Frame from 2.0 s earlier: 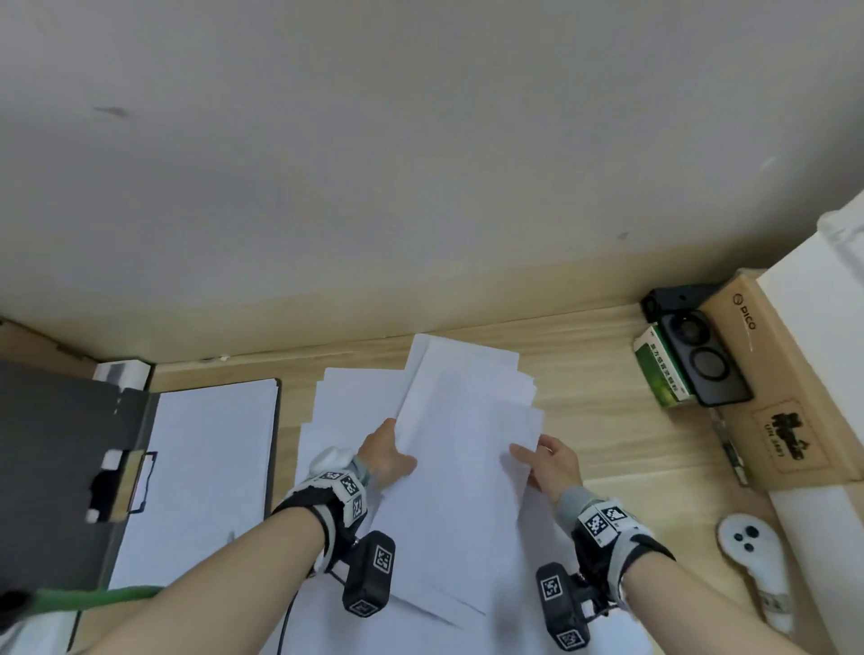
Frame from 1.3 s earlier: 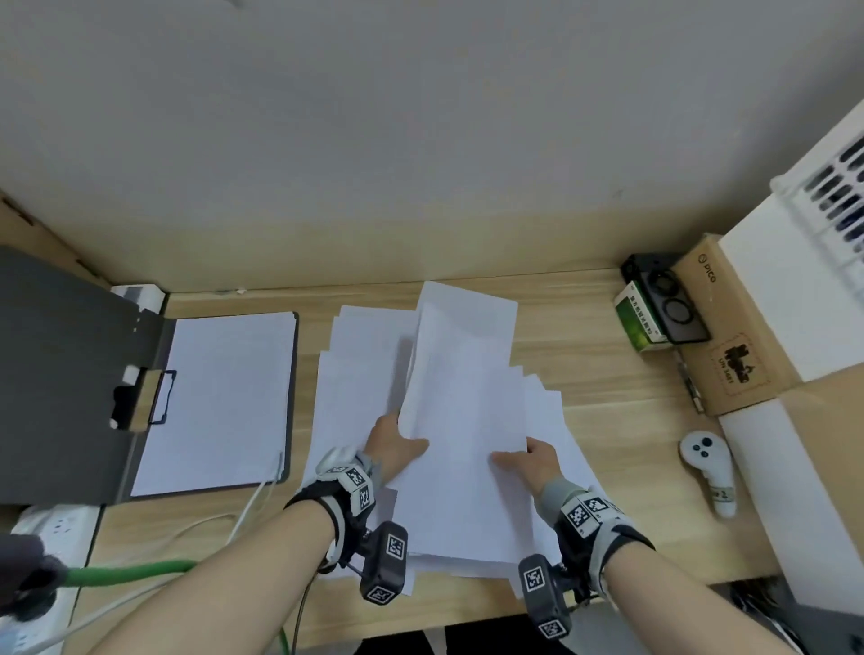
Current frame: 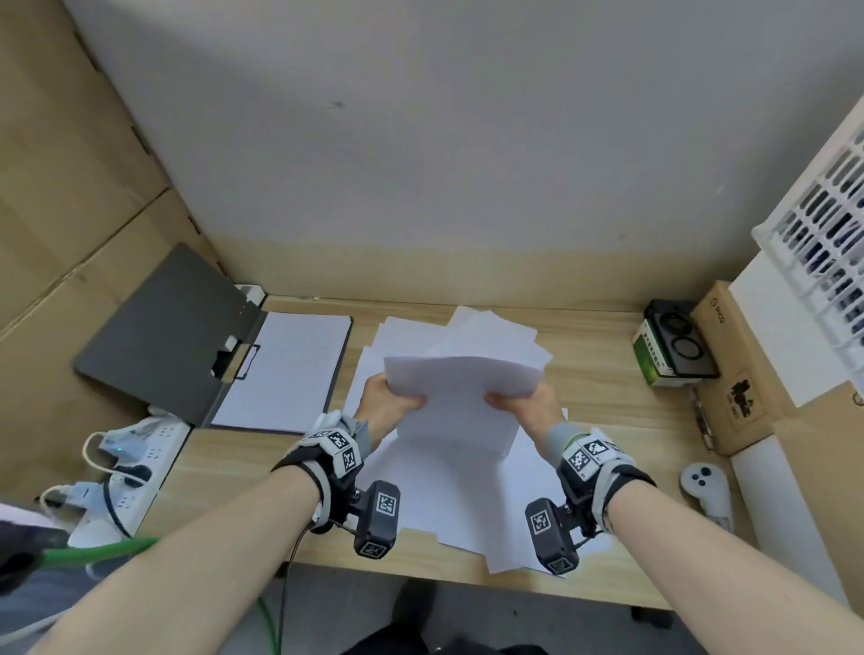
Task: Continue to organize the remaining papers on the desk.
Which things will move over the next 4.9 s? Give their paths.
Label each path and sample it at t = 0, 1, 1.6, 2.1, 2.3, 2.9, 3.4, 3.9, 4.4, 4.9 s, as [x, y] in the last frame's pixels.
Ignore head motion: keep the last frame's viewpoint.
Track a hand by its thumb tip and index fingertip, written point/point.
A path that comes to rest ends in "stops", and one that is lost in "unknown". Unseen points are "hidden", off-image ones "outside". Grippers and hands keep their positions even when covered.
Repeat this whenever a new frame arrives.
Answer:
stack of white paper: [459, 398] [355, 373] [308, 374] [297, 374] [295, 373] [290, 359] stops
stack of white paper: hidden hidden hidden hidden hidden [462, 351] [485, 361] [471, 370] [398, 433] [411, 463]
left hand: [428, 400]/[425, 378] [301, 374]/[295, 380] [234, 360]/[230, 362] [248, 354]/[249, 362] [241, 366]/[246, 368] [348, 344]/[344, 341] [427, 369]/[424, 365] [369, 383]/[365, 381] [352, 415]/[346, 412] [345, 435]/[340, 422]
right hand: [487, 400]/[495, 381] [377, 360]/[384, 362] [325, 357]/[340, 360] [315, 356]/[327, 357] [312, 354]/[321, 354] [448, 396]/[448, 391] [502, 386]/[516, 392] [495, 399]/[496, 398] [416, 452]/[431, 462] [440, 458]/[456, 451]

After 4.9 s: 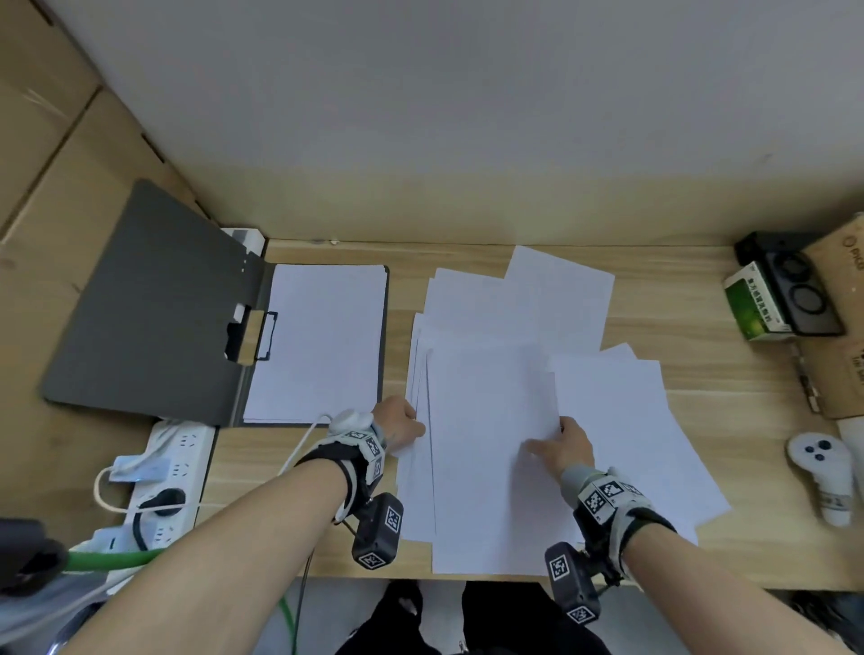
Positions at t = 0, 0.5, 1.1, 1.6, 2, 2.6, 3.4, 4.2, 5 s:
stack of white paper: [493, 452] [510, 439] [524, 234] [510, 305] [499, 302] [401, 319] [327, 340] stops
stack of white paper: hidden hidden hidden hidden hidden hidden hidden [471, 432] [566, 431]
left hand: [415, 430]/[412, 420] [444, 425]/[437, 398] [472, 253]/[476, 241] [475, 305]/[476, 291] [440, 329]/[452, 314] [331, 357]/[336, 348] [272, 346]/[269, 354] [366, 357]/[354, 365] [450, 399]/[450, 409]
right hand: [530, 448]/[543, 435] [566, 423]/[559, 422] [584, 250]/[589, 235] [543, 310]/[551, 291] [530, 321]/[536, 316] [434, 324]/[438, 324] [345, 338]/[360, 339] [508, 378]/[516, 372] [625, 428]/[619, 429]

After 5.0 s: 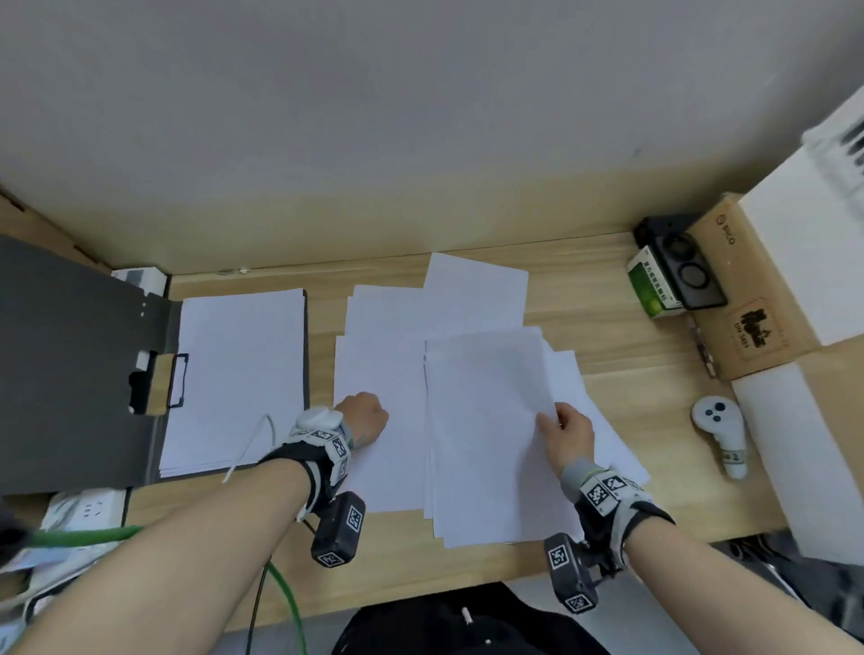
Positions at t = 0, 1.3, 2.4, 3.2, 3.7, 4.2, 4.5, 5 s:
stack of white paper: [489, 432] [599, 290] [593, 350] [589, 349] [472, 343] [280, 369] [245, 366] [230, 367]
left hand: [373, 418]/[373, 429] [559, 307]/[543, 295] [547, 369]/[522, 349] [533, 375]/[531, 364] [417, 348]/[416, 330] [240, 384]/[256, 359] [171, 382]/[184, 371] [181, 379]/[181, 387]
right hand: [541, 420]/[537, 422] [628, 311]/[631, 297] [606, 360]/[615, 346] [591, 353]/[596, 339] [495, 331]/[499, 322] [319, 379]/[327, 369] [287, 365]/[301, 360] [274, 370]/[289, 369]

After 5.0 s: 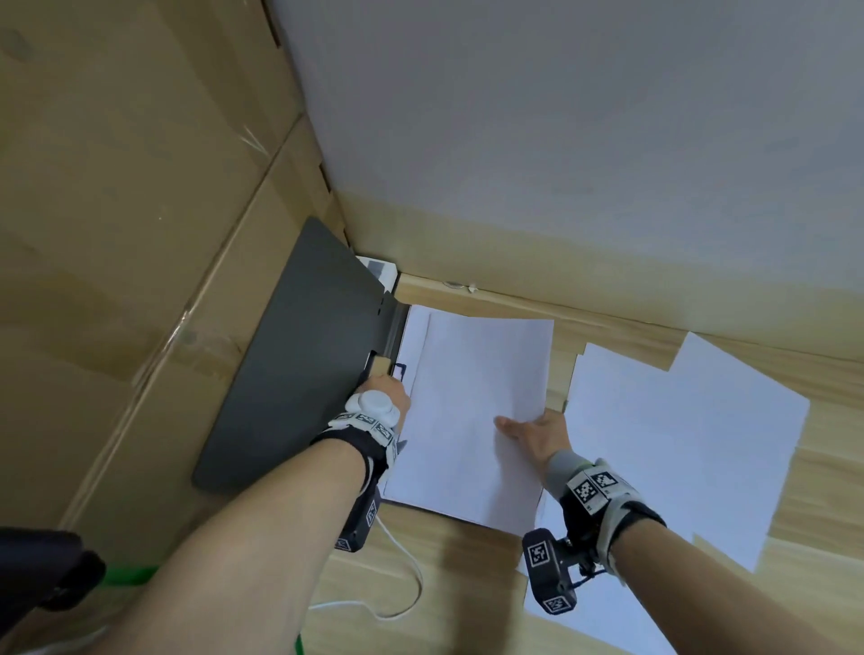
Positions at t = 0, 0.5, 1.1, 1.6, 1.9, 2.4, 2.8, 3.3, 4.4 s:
stack of white paper: [475, 416] [461, 414] [487, 393] stops
stack of white paper: [648, 439] [648, 439] [617, 498] [709, 489] [711, 485] [702, 498] [837, 362] [813, 451] [640, 439]
left hand: [397, 393]/[389, 396] [396, 391]/[379, 378] [568, 476]/[551, 469] [605, 435]/[599, 429] [651, 448]/[635, 424] [656, 477]/[637, 443] [763, 391]/[757, 367] [774, 427]/[809, 408] [599, 420]/[590, 412]
right hand: [496, 420]/[507, 422] [507, 429]/[512, 423] [660, 515]/[680, 513] [763, 497]/[775, 491] [765, 496]/[770, 491] [760, 512]/[765, 503] outside outside [689, 434]/[690, 429]

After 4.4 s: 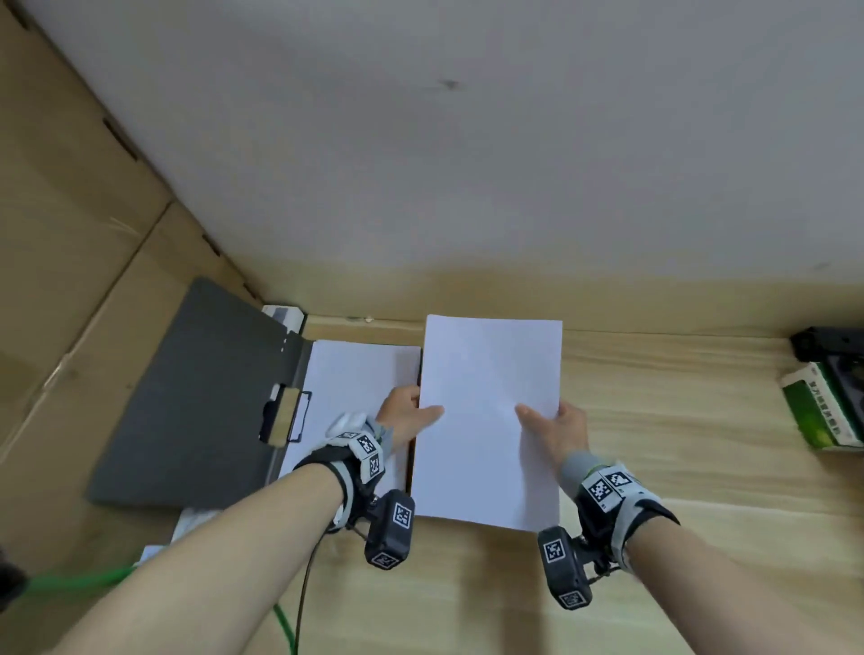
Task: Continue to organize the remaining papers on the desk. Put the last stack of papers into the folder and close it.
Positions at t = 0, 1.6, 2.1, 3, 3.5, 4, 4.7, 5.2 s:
dark gray clip folder: [229, 405] [381, 427] [378, 430] [413, 454] [413, 454] [413, 454] [413, 454] [392, 441]
stack of white paper: [489, 420] [492, 460] [491, 460] [629, 476] [724, 412] [721, 440] [540, 465] [504, 460]
left hand: [447, 407]/[444, 403] [422, 450]/[431, 444] [410, 459]/[420, 467] [565, 470]/[537, 448] [656, 428]/[654, 405] [655, 456]/[651, 447] [446, 462]/[419, 466] [409, 467]/[410, 478]
right hand: [523, 408]/[528, 404] [526, 457]/[553, 439] [523, 454]/[545, 447] [664, 483]/[666, 460] [751, 445]/[761, 423] [731, 462]/[745, 456] [560, 463]/[567, 464] [524, 461]/[532, 461]

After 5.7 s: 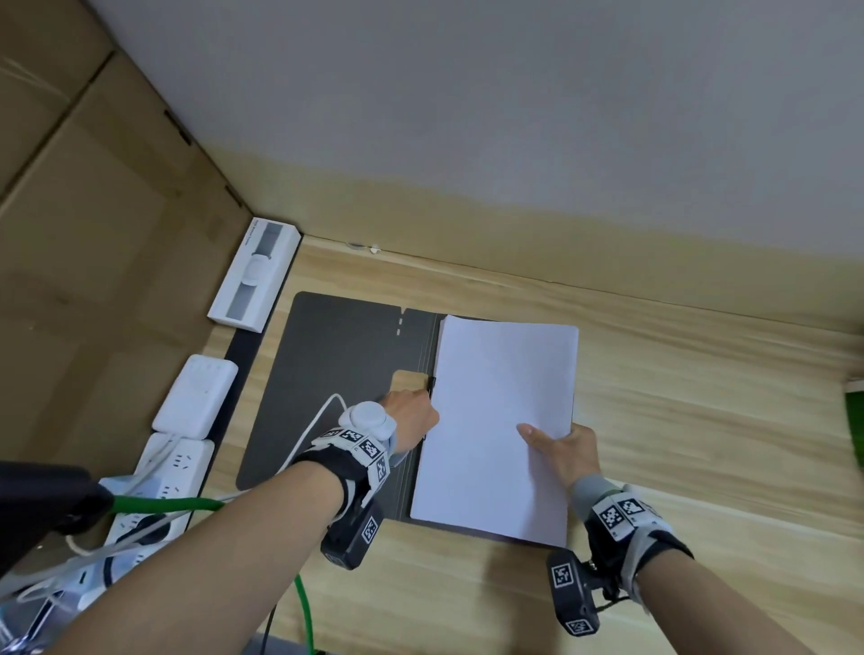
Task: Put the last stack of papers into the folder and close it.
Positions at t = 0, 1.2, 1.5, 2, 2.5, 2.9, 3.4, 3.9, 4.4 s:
dark gray clip folder: [385, 398] [384, 401] [384, 400] [406, 419] [402, 414] [394, 451] [533, 499] [508, 440] [518, 399]
left hand: [420, 412]/[421, 426] [419, 409]/[416, 416] [438, 410]/[416, 416] [370, 406]/[354, 404] [284, 449]/[235, 455] [331, 444]/[319, 441] [469, 501]/[473, 512] [452, 472]/[456, 456] [475, 403]/[475, 394]
right hand: [522, 428]/[532, 427] [520, 422]/[542, 439] [519, 423]/[548, 440] [554, 442]/[573, 422] [480, 481]/[482, 462] [512, 481]/[509, 478] [635, 532]/[624, 513] [539, 487]/[555, 450] [554, 434]/[573, 410]

